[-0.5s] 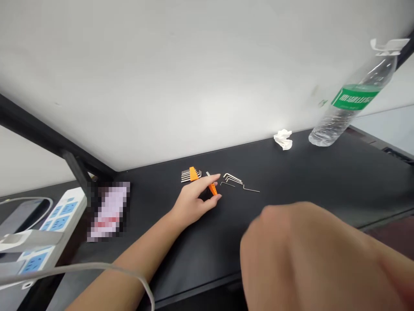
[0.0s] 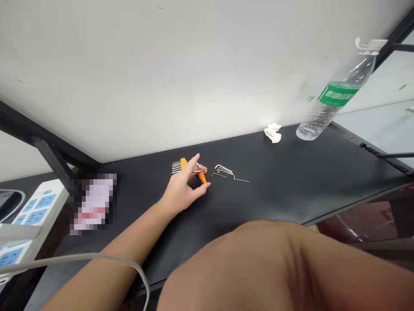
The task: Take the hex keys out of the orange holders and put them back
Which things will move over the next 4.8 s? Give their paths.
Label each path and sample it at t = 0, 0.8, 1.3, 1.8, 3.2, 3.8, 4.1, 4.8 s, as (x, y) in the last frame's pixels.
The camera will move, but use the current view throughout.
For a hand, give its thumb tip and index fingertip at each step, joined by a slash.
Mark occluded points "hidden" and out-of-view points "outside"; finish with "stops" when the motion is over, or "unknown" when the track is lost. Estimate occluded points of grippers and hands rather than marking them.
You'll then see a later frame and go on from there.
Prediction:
silver hex key: (224, 168) (224, 168) (219, 170) (199, 164) (202, 170) hidden hidden hidden
silver hex key: (224, 170) (224, 170) hidden hidden hidden (225, 171) (224, 174) (201, 167)
left hand: (209, 185)/(203, 155) (207, 183)/(206, 167) (205, 182)/(193, 158) (206, 184)/(195, 156) (206, 189)/(207, 183) (201, 179)/(199, 168) (202, 180)/(200, 170) (205, 183)/(205, 167)

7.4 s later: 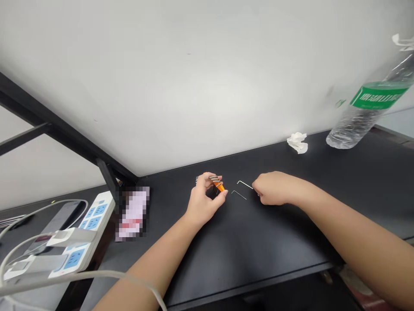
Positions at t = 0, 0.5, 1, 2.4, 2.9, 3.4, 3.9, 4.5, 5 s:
slim silver hex key: (245, 184) (245, 184) (235, 185) (226, 184) (226, 188) (227, 188) hidden hidden hidden
left hand: (225, 192)/(216, 178) (226, 193)/(217, 179) (227, 195)/(219, 180) (228, 197)/(222, 181) (227, 198)/(225, 183) (228, 199)/(229, 183) (229, 201)/(231, 185) (226, 190)/(221, 178) (223, 186)/(221, 181)
right hand: (269, 197)/(270, 200) (258, 181)/(257, 183) (242, 186)/(239, 186) (232, 183)/(226, 187) (231, 193)/(236, 198) (228, 192)/(234, 198) (227, 198)/(238, 201) (254, 187)/(254, 186) (260, 184)/(250, 183)

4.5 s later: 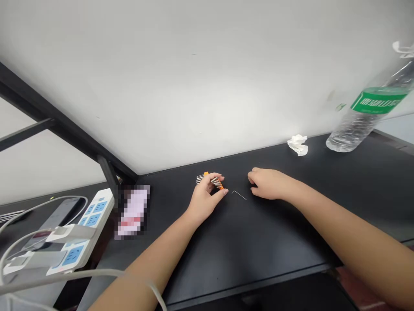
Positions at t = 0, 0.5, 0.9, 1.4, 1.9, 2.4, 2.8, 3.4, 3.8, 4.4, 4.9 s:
orange hex key holder: (220, 187) (222, 187) (224, 188) (227, 188) (229, 188) (225, 184) (226, 186) (227, 187) (226, 187) (217, 182) (219, 186)
tiny silver hex key: (239, 194) (239, 194) (239, 194) (239, 194) (239, 194) hidden hidden hidden hidden (236, 192) (232, 189)
left hand: (227, 190)/(222, 178) (224, 186)/(222, 181) (223, 186)/(226, 180) (224, 186)/(227, 181) (226, 186)/(226, 182) (221, 180)/(220, 179) (222, 183)/(220, 178) (222, 185)/(223, 182) (221, 186)/(225, 182) (217, 179)/(214, 173) (226, 192)/(216, 169)
right hand: (254, 187)/(255, 186) (260, 185)/(251, 183) (237, 183)/(229, 182) (235, 180)/(224, 183) (235, 182)/(221, 185) (229, 189)/(216, 179) (229, 188)/(224, 181) (228, 188)/(224, 184) (228, 187)/(225, 184) (242, 193)/(241, 193) (247, 191)/(246, 192)

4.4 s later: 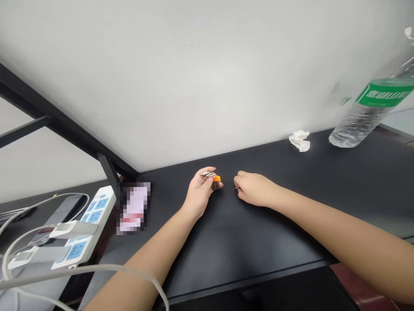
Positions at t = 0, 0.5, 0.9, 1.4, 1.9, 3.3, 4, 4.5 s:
orange hex key holder: (217, 179) (219, 183) (219, 186) (220, 187) (219, 187) (219, 188) (226, 189) (249, 167)
tiny silver hex key: (235, 188) (231, 186) (227, 182) (226, 183) (225, 185) hidden hidden hidden
bunch of silver hex keys: (200, 176) (200, 176) (200, 176) (200, 176) (200, 176) (200, 176) (200, 176) (212, 177)
left hand: (216, 175)/(214, 170) (226, 188)/(215, 165) (228, 192)/(218, 166) (229, 194)/(221, 168) (228, 193)/(221, 168) (229, 191)/(229, 175) (225, 189)/(230, 183) (209, 183)/(206, 168)
right hand: (242, 190)/(241, 190) (247, 188)/(246, 189) (229, 180)/(226, 180) (230, 180)/(228, 180) (229, 187)/(225, 190) (229, 187)/(235, 196) (227, 192)/(233, 196) (251, 165)/(255, 170)

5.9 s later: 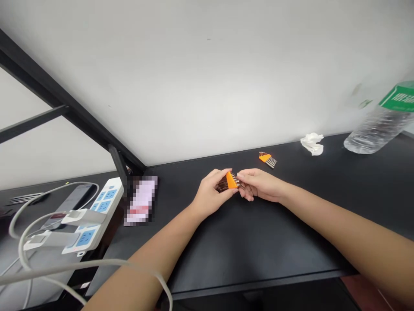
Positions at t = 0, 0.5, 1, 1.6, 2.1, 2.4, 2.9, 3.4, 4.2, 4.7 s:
bunch of silver hex keys: (234, 181) (236, 183) (238, 185) (240, 187) (239, 185) (235, 181) (237, 180) (241, 175) (247, 186) (242, 183)
left hand: (236, 190)/(234, 171) (238, 193)/(237, 174) (242, 195)/(240, 177) (242, 198)/(242, 178) (241, 197)/(241, 177) (238, 191)/(237, 175) (241, 191)/(240, 181) (239, 192)/(234, 193) (235, 187)/(231, 189) (234, 186)/(231, 187)
right hand: (236, 176)/(239, 186) (236, 177)/(240, 185) (236, 175)/(244, 186) (239, 177)/(244, 186) (239, 176)/(243, 184) (241, 184)/(238, 175) (244, 181)/(237, 179) (250, 172)/(246, 171) (256, 182)/(255, 180) (239, 171)/(239, 166)

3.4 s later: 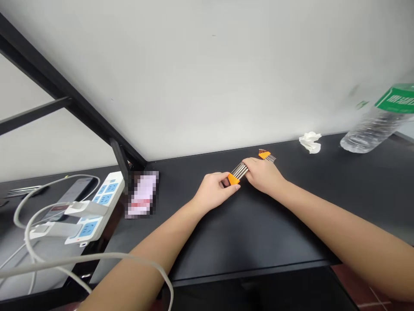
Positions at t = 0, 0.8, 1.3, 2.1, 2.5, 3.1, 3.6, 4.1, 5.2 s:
orange hex key holder: (233, 180) (228, 178) (227, 177) (228, 177) (229, 178) (229, 178) (229, 178) (235, 184) (226, 174)
bunch of silver hex keys: (241, 170) (246, 182) (241, 179) (242, 177) (244, 177) (244, 177) (241, 177) (242, 176) (242, 180)
large silver hex key: hidden hidden (235, 176) (235, 176) (235, 176) (235, 176) (235, 176) (235, 176) (237, 159)
left hand: (238, 186)/(233, 188) (234, 182)/(231, 184) (234, 181)/(230, 182) (234, 181)/(232, 183) (235, 182)/(232, 183) (235, 183)/(232, 183) (236, 183)/(232, 184) (238, 192)/(240, 177) (230, 181)/(226, 167)
right hand: (249, 168)/(245, 167) (255, 178)/(254, 176) (239, 167)/(239, 162) (253, 174)/(254, 176) (258, 172)/(258, 174) (256, 177)/(260, 179) (253, 174)/(253, 177) (248, 173)/(245, 173) (243, 159)/(239, 157)

